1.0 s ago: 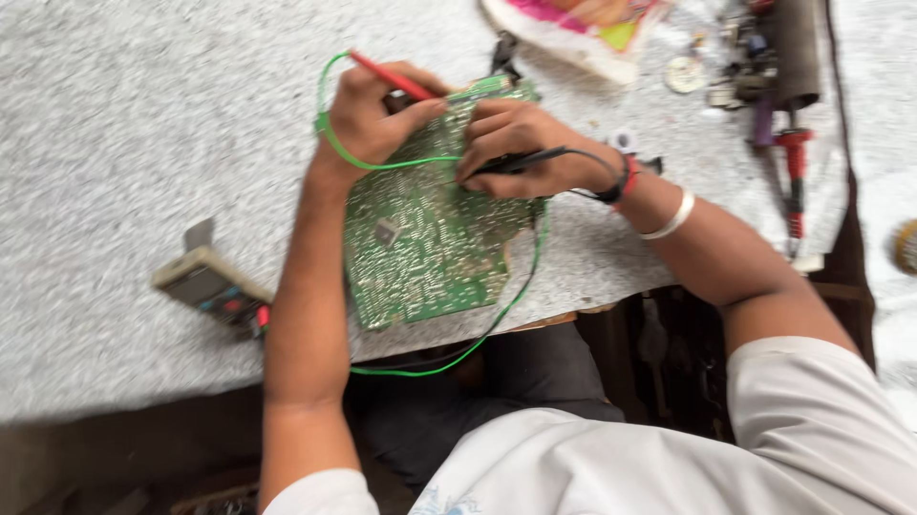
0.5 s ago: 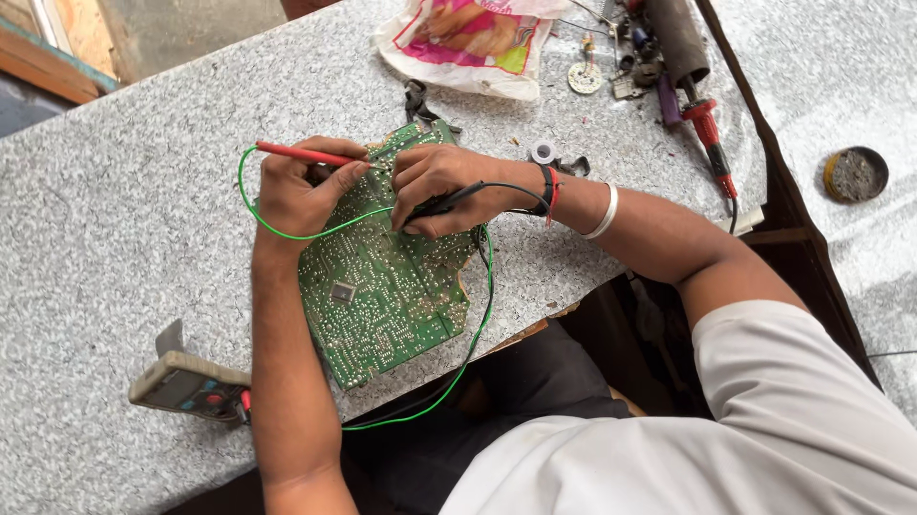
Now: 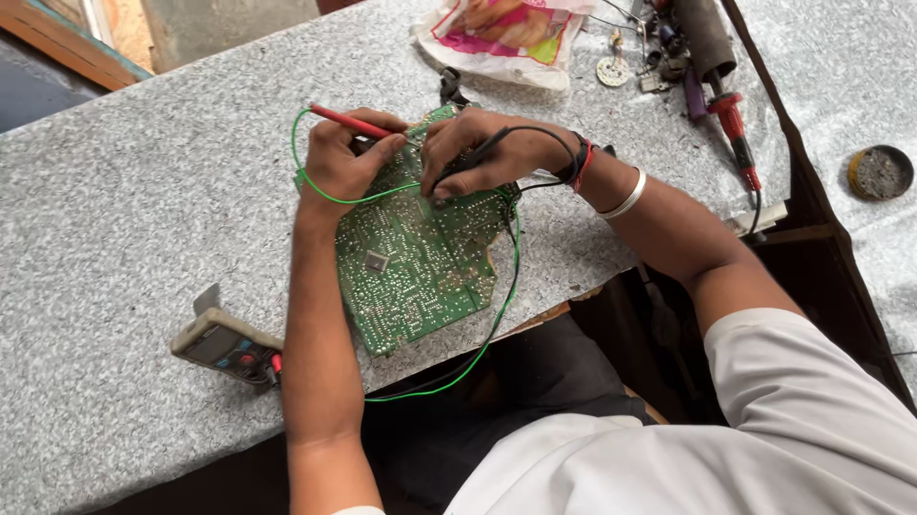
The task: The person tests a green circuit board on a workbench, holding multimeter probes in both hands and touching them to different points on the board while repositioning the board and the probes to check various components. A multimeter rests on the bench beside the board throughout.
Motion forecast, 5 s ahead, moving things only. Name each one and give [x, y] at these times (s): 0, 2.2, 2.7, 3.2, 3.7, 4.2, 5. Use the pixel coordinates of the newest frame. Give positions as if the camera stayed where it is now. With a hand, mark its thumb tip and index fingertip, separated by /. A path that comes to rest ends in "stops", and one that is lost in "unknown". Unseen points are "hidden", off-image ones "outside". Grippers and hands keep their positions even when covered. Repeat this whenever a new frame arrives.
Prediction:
red multimeter probe with green lead: [360, 126] hidden hidden hidden [346, 117] stops
black multimeter probe: [467, 160] [488, 122] [489, 125] [484, 130] [479, 133] [472, 136] [467, 136]
right hand: [442, 203]/[429, 195] [464, 131]/[452, 129] [468, 134]/[454, 133] [465, 137]/[449, 137] [455, 149]/[443, 142] [451, 150]/[438, 145] [447, 149]/[432, 145]

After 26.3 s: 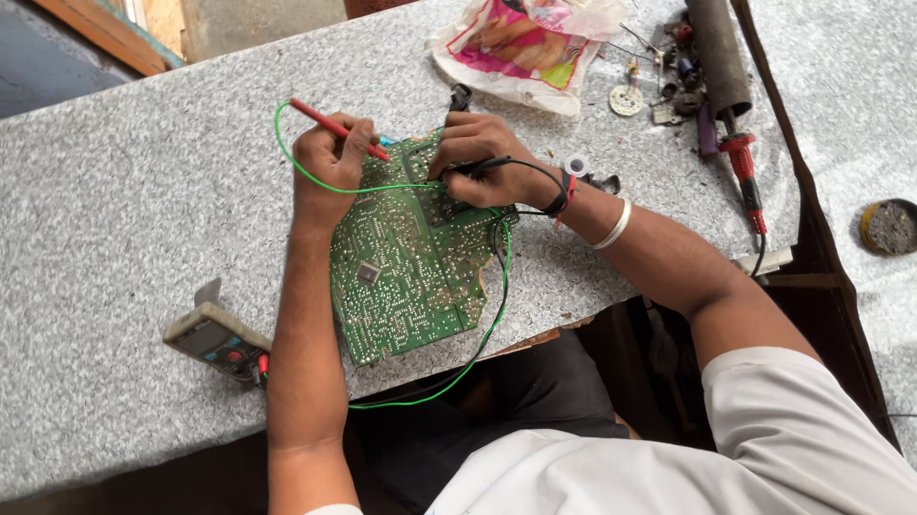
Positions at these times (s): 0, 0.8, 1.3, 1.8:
red multimeter probe with green lead: [338, 129] [327, 136] [321, 138] [309, 140]
black multimeter probe: [474, 167] [464, 174] [459, 176] [447, 179]
left hand: [367, 122]/[373, 138] [357, 128]/[364, 144] [350, 130]/[357, 146] [340, 132]/[345, 146]
right hand: [453, 183]/[442, 177] [445, 187]/[432, 183] [442, 192]/[429, 186] [430, 195]/[421, 189]

